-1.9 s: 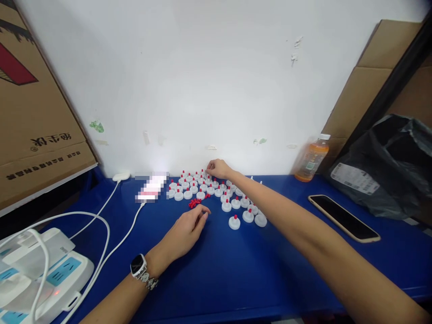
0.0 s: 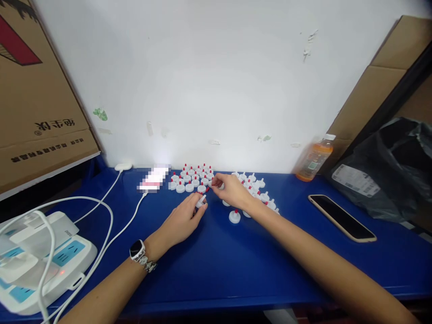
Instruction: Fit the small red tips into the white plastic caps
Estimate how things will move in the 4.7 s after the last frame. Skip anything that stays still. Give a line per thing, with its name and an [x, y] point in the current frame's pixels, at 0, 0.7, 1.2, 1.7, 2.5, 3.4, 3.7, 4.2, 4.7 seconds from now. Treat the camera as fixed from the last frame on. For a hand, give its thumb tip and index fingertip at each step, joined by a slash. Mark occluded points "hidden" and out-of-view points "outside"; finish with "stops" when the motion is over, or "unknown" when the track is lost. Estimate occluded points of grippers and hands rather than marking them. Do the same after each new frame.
white plastic cap: [200, 202] [207, 205] [207, 201] [215, 180] [216, 175] hidden hidden hidden hidden
white plastic cap: hidden hidden hidden hidden hidden hidden [234, 177] [213, 190] [200, 207]
small red tip: [210, 186] [213, 195] [211, 193] [219, 172] hidden hidden hidden hidden hidden
left hand: [207, 204]/[205, 208] [213, 209]/[213, 194] [213, 206]/[210, 186] [213, 205]/[205, 180] [210, 209]/[209, 212] [235, 203]/[233, 198] [232, 202]/[231, 203] [221, 198]/[216, 183] [205, 211]/[202, 211]
right hand: [215, 188]/[213, 188] [215, 195]/[211, 197] [211, 193]/[216, 195] [219, 172]/[222, 172] [215, 167]/[217, 168] [241, 189]/[242, 194] [236, 172]/[236, 172] [218, 183]/[218, 186] [211, 206]/[214, 208]

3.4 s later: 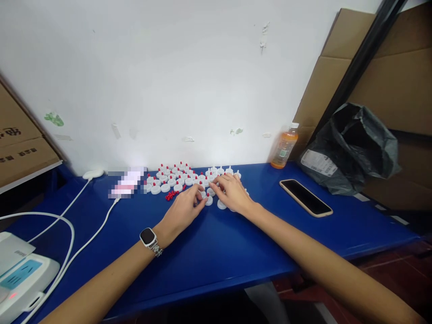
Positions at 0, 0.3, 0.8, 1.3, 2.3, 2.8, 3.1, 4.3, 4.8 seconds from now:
white plastic cap: hidden [209, 173] [182, 188] [171, 207] [179, 212] [180, 208] [196, 165] hidden hidden
white plastic cap: hidden hidden hidden hidden hidden hidden hidden [182, 187] [169, 206]
small red tip: hidden hidden hidden hidden [177, 204] [177, 200] [197, 161] hidden hidden
left hand: [207, 199]/[205, 194] [202, 198]/[202, 200] [189, 196]/[186, 182] [175, 211]/[174, 211] [184, 217]/[184, 216] [187, 212]/[188, 200] [189, 210]/[188, 214] [186, 197]/[180, 181] [176, 208]/[176, 210]
right hand: [211, 184]/[214, 189] [210, 168]/[211, 168] [186, 181]/[187, 184] [185, 205]/[188, 205] [172, 203]/[185, 204] [176, 196]/[186, 201] [199, 162]/[199, 162] [185, 181]/[186, 183] [184, 190]/[184, 189]

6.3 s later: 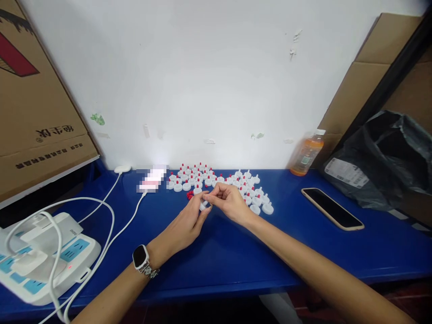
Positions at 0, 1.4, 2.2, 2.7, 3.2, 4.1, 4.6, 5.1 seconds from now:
white plastic cap: [205, 204] [218, 172] hidden hidden hidden hidden hidden hidden
white plastic cap: hidden [239, 174] [202, 202] [201, 202] [205, 204] [202, 189] [207, 184] [207, 184]
small red tip: [205, 197] [218, 168] hidden hidden hidden hidden hidden hidden
small red tip: hidden hidden hidden [204, 179] [209, 196] [202, 182] [207, 180] [207, 180]
left hand: [209, 210]/[212, 196] [227, 187]/[226, 192] [207, 205]/[207, 207] [206, 206]/[205, 208] [209, 210]/[211, 200] [204, 205]/[202, 209] [206, 206]/[204, 211] [235, 198]/[232, 202]
right hand: [204, 199]/[212, 201] [240, 168]/[240, 169] [207, 183]/[209, 185] [204, 182]/[205, 184] [205, 197]/[211, 198] [204, 182]/[204, 185] [213, 175]/[209, 173] [253, 184]/[249, 182]

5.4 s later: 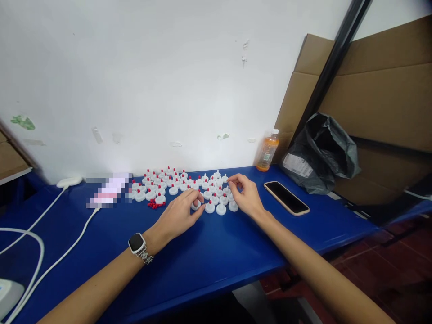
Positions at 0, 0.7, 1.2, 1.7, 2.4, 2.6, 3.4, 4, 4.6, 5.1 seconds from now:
white plastic cap: hidden [225, 198] [149, 221] [143, 221] [154, 222] [151, 225] [177, 197] [177, 197] hidden hidden
white cap with red tip: [210, 207] [205, 206] hidden hidden hidden hidden [201, 207] [203, 204] [208, 203] hidden
white plastic cap: [221, 209] [221, 209] [221, 209] [221, 209] [221, 209] [221, 209] [221, 209] [221, 209] [221, 209] [212, 200]
small red tip: hidden hidden hidden [161, 203] [154, 214] [153, 216] [179, 193] hidden hidden hidden
left hand: [204, 204]/[203, 204] [207, 206]/[209, 200] [158, 222]/[159, 224] [150, 222]/[149, 227] [161, 226]/[162, 227] [162, 226]/[163, 226] [178, 217]/[180, 215] [205, 200]/[205, 201] [209, 201]/[207, 189] [201, 192]/[204, 181]
right hand: [232, 184]/[228, 184] [226, 194]/[227, 195] [167, 202]/[167, 205] [166, 205]/[163, 207] [153, 217]/[163, 213] [153, 216]/[162, 217] [202, 184]/[201, 186] [235, 196]/[232, 189] [221, 193]/[221, 188] [210, 203]/[208, 198]

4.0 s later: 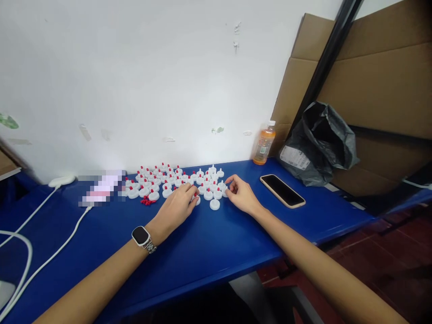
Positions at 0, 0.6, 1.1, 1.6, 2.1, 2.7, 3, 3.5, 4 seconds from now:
white plastic cap: hidden hidden hidden hidden hidden [223, 181] [186, 202] [130, 221] [148, 216]
white plastic cap: [215, 204] [215, 204] [206, 196] hidden hidden hidden hidden hidden hidden
left hand: [198, 196]/[198, 197] [202, 197]/[200, 185] [195, 188]/[198, 177] [191, 176]/[194, 170] [179, 191]/[187, 184] [187, 187]/[192, 179] [190, 207]/[196, 198] [132, 224]/[135, 228] [151, 218]/[151, 221]
right hand: [229, 191]/[226, 184] [215, 189]/[215, 184] [204, 199]/[202, 194] [196, 181]/[192, 175] [217, 187]/[217, 182] [222, 183]/[220, 183] [188, 201]/[190, 200] [153, 209]/[153, 203] [166, 213]/[164, 214]

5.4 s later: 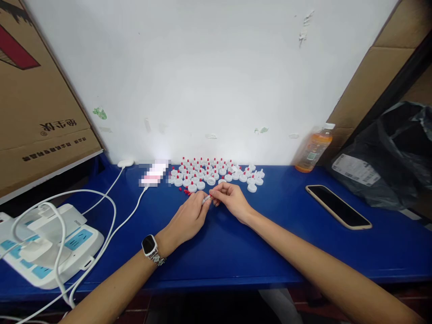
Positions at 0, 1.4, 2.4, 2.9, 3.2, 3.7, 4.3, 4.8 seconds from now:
white plastic cap: [206, 200] [224, 181] hidden hidden hidden hidden hidden hidden
white plastic cap: hidden [246, 181] [183, 208] [199, 200] [210, 202] [212, 204] [210, 208] [208, 196]
small red tip: [211, 194] [223, 177] hidden hidden hidden hidden hidden hidden
small red tip: hidden hidden [190, 192] [204, 190] [213, 195] [215, 196] [210, 201] hidden
left hand: [211, 201]/[210, 206] [224, 200]/[225, 205] [188, 209]/[184, 217] [204, 201]/[199, 208] [217, 203]/[212, 210] [217, 208]/[212, 214] [217, 210]/[211, 216] [189, 216]/[186, 209]
right hand: [209, 192]/[213, 195] [244, 184]/[243, 183] [193, 194]/[192, 195] [204, 189]/[203, 191] [213, 196]/[216, 197] [213, 198]/[217, 200] [207, 201]/[215, 204] [210, 192]/[209, 195]

